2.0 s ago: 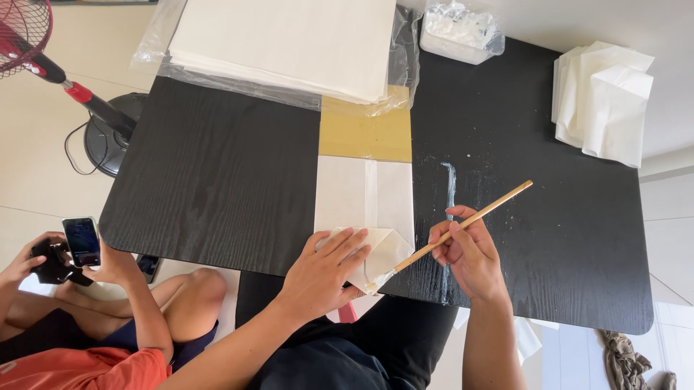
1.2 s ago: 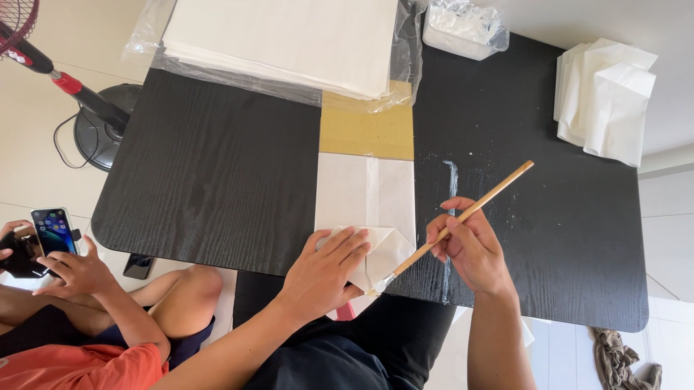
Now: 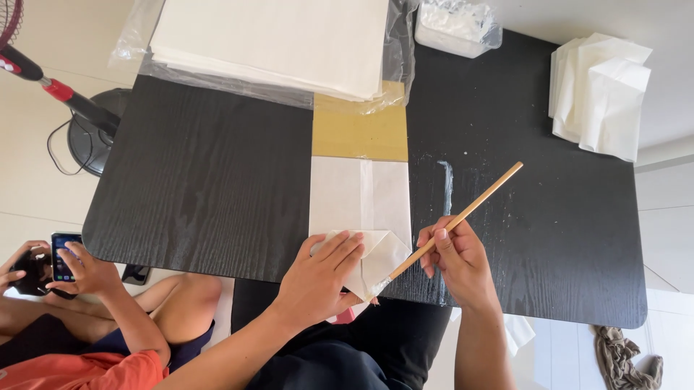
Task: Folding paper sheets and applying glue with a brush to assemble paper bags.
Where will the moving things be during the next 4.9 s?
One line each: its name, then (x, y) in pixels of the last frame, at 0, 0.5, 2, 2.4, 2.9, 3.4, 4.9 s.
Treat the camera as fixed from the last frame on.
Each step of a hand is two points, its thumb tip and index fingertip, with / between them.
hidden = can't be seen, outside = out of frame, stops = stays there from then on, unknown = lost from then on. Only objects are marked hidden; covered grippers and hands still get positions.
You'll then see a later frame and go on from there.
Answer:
wooden glue brush: (442, 233) (449, 222) (476, 252) (462, 250) (451, 256) (473, 248) (446, 254)
left hand: (374, 301)/(361, 245) (370, 298)/(362, 247) (350, 297)/(357, 255) (351, 296)/(358, 255) (348, 296)/(358, 254) (340, 295)/(354, 251) (352, 298)/(355, 250)
right hand: (440, 229)/(433, 238) (443, 221)/(437, 230) (457, 257)/(452, 254) (445, 254)/(440, 252) (435, 261)/(432, 259) (450, 253)/(447, 252) (419, 250)/(424, 257)

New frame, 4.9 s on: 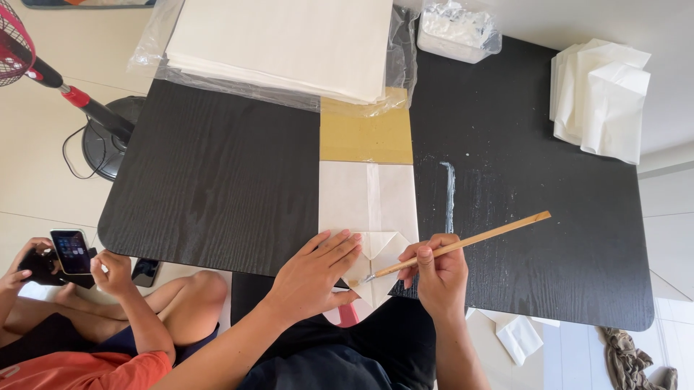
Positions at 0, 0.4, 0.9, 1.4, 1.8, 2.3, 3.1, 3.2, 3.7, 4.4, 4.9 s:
wooden glue brush: (450, 248) (485, 248) (452, 246) (454, 249) (496, 250) (456, 253) (472, 265) (499, 269) (481, 273) (513, 290) (504, 289)
left hand: (358, 293)/(360, 246) (359, 293)/(361, 245) (360, 295)/(361, 246) (360, 294)/(362, 245) (358, 294)/(362, 245) (359, 294)/(361, 245) (359, 295)/(362, 247) (359, 295)/(361, 246) (363, 293)/(359, 248) (366, 290)/(359, 248) (374, 290)/(361, 249)
right hand: (424, 244)/(428, 251) (455, 243)/(456, 250) (426, 242)/(430, 250) (432, 242)/(435, 251) (474, 243)/(471, 252) (434, 248)/(432, 254) (444, 258)/(441, 265) (469, 259)/(467, 268) (457, 265)/(454, 270) (493, 280)/(486, 284) (481, 279)/(477, 285)

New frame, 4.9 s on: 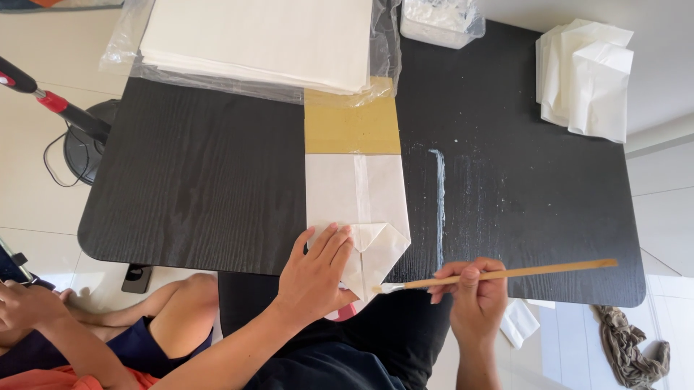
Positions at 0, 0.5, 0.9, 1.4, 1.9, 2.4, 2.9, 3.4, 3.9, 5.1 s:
wooden glue brush: (494, 275) (480, 279) (528, 269) (518, 46) (477, 40) stops
folded white paper bag: (357, 220) (357, 220) (357, 218) (358, 212) (358, 196) (356, 213) (343, 243) (343, 247) (333, 316) (345, 270)
yellow cardboard template: (351, 129) (351, 129) (351, 129) (351, 129) (351, 129) (351, 129) (354, 159) (370, 154) (350, 233) (434, 258)
left hand: (366, 284)/(351, 243) (367, 282)/(350, 243) (359, 275)/(350, 241) (359, 250)/(355, 233) (341, 215)/(344, 227) (367, 266)/(351, 253) (346, 292)/(336, 285) (340, 290)/(342, 279) (316, 313)/(311, 286) (356, 287)/(325, 233)
right hand: (472, 266)/(469, 272) (459, 272)/(454, 277) (504, 258)/(494, 260) (498, 32)/(495, 23) (461, 31)/(465, 15) (493, 77)/(516, 62) (382, 139)/(395, 119) (411, 118)/(418, 123) (375, 315)/(360, 256) (513, 255)/(511, 276)

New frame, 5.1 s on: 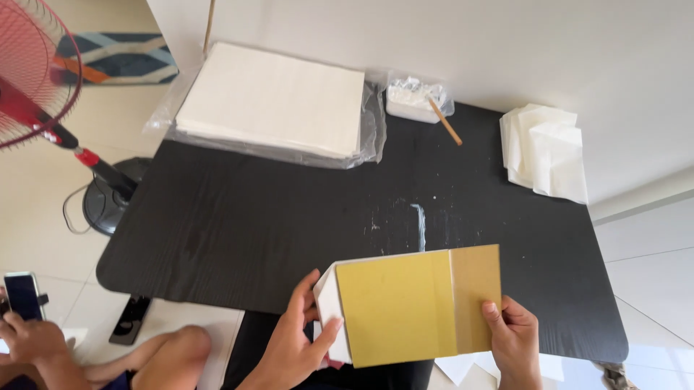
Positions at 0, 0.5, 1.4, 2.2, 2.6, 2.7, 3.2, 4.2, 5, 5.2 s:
folded white paper bag: (330, 309) (301, 337) (233, 296) (413, 269) (563, 192) (566, 171) (553, 166) (547, 177) stops
yellow cardboard template: (418, 307) (400, 314) (407, 257) (323, 228) (323, 228) (323, 228) (323, 228) (325, 254) (338, 257) (336, 286)
left hand: (338, 324)/(314, 275) (301, 344)/(301, 356) (164, 316)/(159, 311) (359, 278)/(371, 252) (291, 244)/(298, 226) unknown
right hand: (487, 302)/(488, 323) (463, 307)/(472, 328) (475, 236)/(489, 258) (447, 261)/(444, 247) (606, 186)/(611, 180) (585, 165)/(612, 171) (565, 153)/(584, 170) (569, 190)/(599, 196) (370, 291)/(379, 264) (390, 297)/(411, 259)

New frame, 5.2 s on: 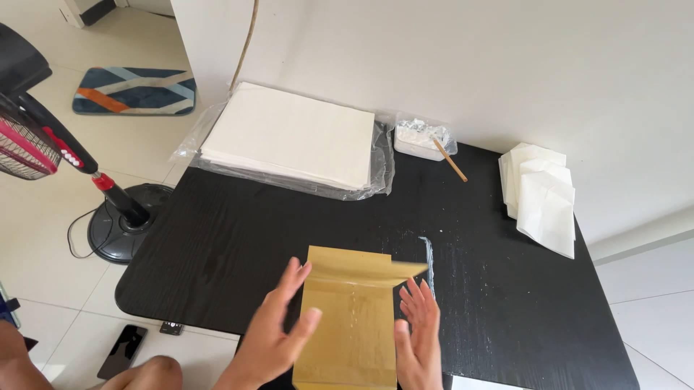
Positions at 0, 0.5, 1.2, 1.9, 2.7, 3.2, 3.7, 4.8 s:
yellow cardboard template: (348, 309) (349, 277) (353, 248) (354, 243) (369, 223) (360, 235) (356, 243) (356, 241)
white paper sheet: (295, 134) (295, 134) (295, 134) (295, 133) (200, 247) (292, 291) (314, 286) (322, 281)
left hand: (314, 314)/(294, 258) (340, 301)/(328, 256) (311, 174)/(312, 160) (283, 167)/(290, 178) (193, 309)/(186, 326) (271, 321)/(268, 289) (295, 315)/(287, 273) (311, 319)/(298, 269)
right hand: (402, 320)/(421, 284) (338, 344)/(366, 298) (363, 327)/(359, 305) (364, 318)/(362, 297) (401, 278)/(399, 259) (375, 298)/(373, 284) (370, 316)/(365, 303) (369, 314)/(363, 301)

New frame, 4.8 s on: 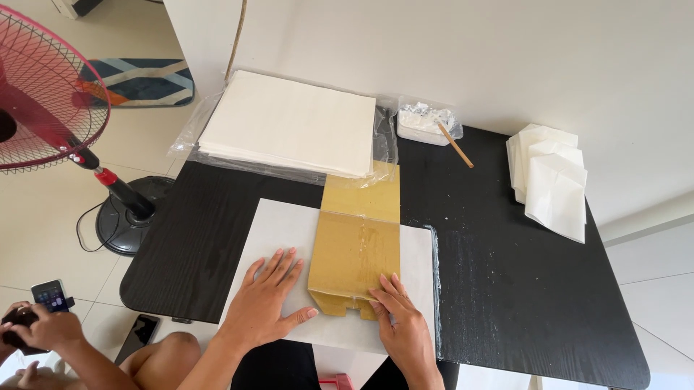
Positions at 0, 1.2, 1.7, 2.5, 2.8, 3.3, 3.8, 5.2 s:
white paper sheet: (325, 273) (327, 272) (330, 275) (326, 279) (324, 279) (342, 279) (348, 279) (351, 277)
left hand: (316, 311)/(301, 261) (317, 311)/(297, 256) (313, 310)/(300, 258) (260, 291)/(263, 270) (274, 290)/(276, 272) (305, 284)/(313, 259) (340, 274)/(347, 243) (338, 355)/(349, 249)
right hand: (373, 305)/(368, 291) (369, 308)/(361, 293) (366, 310)/(358, 293) (353, 321)/(356, 296) (353, 320)/(356, 295) (352, 324)/(355, 294) (356, 324)/(356, 293) (401, 258)/(428, 243)

